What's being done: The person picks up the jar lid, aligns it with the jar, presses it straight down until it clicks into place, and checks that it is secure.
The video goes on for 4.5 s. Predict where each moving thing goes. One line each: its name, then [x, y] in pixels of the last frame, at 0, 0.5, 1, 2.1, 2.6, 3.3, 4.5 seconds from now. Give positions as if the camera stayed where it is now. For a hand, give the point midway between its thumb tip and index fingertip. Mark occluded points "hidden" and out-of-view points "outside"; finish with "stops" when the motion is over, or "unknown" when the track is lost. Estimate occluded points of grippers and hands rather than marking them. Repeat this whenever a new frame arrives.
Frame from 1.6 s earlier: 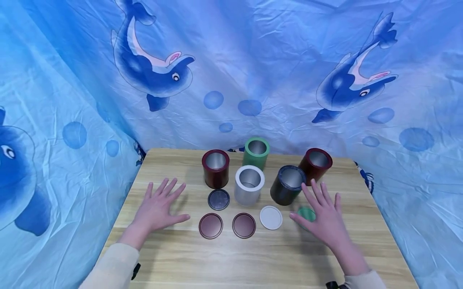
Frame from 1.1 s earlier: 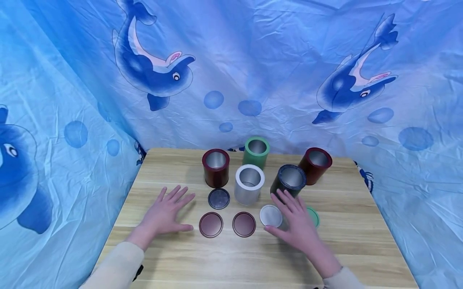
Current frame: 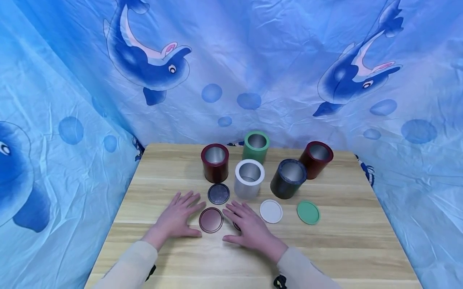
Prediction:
dark red round lid: [211, 220] [211, 220] [211, 220] [211, 221] [211, 222] [207, 218] [208, 182]
left hand: [198, 221] [199, 223] [199, 223] [201, 224] [201, 225] [195, 221] [195, 185]
right hand: [218, 227] [214, 227] [214, 224] [213, 225] [212, 225] [208, 221] [212, 185]

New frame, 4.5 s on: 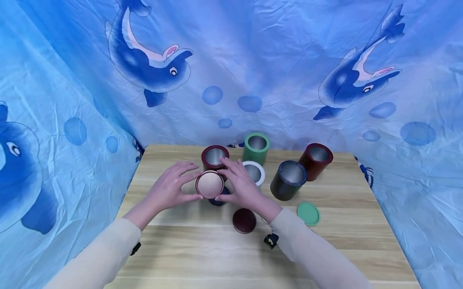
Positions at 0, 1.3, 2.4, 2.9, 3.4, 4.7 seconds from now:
dark red round lid: [210, 185] [213, 159] stops
left hand: [197, 187] [201, 161] stops
right hand: [213, 187] [215, 160] stops

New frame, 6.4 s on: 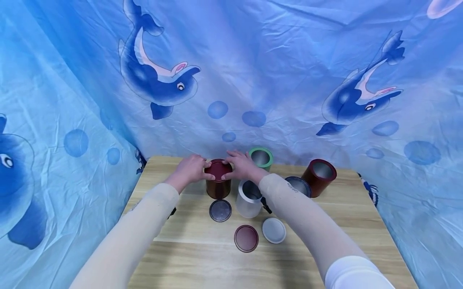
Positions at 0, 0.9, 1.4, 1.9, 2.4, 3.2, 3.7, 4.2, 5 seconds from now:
left hand: [209, 172] [206, 171] [205, 175] [204, 189] [208, 202] [207, 215] [210, 217] [214, 217] [209, 225]
right hand: [218, 171] [219, 171] [224, 175] [232, 187] [238, 198] [237, 222] [234, 240] [232, 248] [232, 244]

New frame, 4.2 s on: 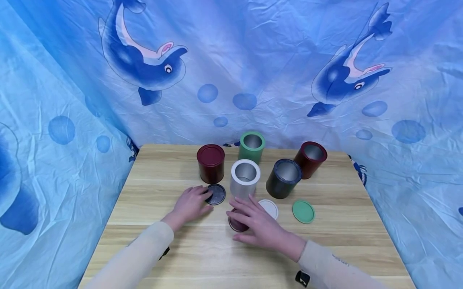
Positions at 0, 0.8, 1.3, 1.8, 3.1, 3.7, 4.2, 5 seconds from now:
black round lid: [215, 194] [213, 198] [210, 205] [207, 210] [205, 214] [204, 217] stops
left hand: [208, 201] [203, 209] [197, 217] [194, 221] [196, 218] [194, 220] [192, 221] [191, 223]
right hand: [226, 229] [226, 225] [220, 223] [214, 219] [211, 224] [209, 219] [207, 219] [203, 222]

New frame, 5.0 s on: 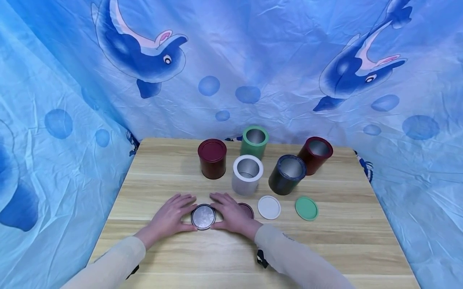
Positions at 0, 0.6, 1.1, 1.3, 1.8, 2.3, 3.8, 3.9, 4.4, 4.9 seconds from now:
black round lid: [203, 217] [200, 216] [197, 211] [197, 206] [210, 190] [233, 179] [283, 164] [284, 164] [290, 165] [291, 167]
left hand: [192, 220] [188, 220] [184, 216] [185, 210] [196, 194] [218, 180] [273, 164] [275, 164] [280, 165] [282, 167]
right hand: [205, 219] [202, 218] [199, 213] [201, 208] [214, 191] [237, 181] [288, 167] [290, 167] [295, 167] [297, 169]

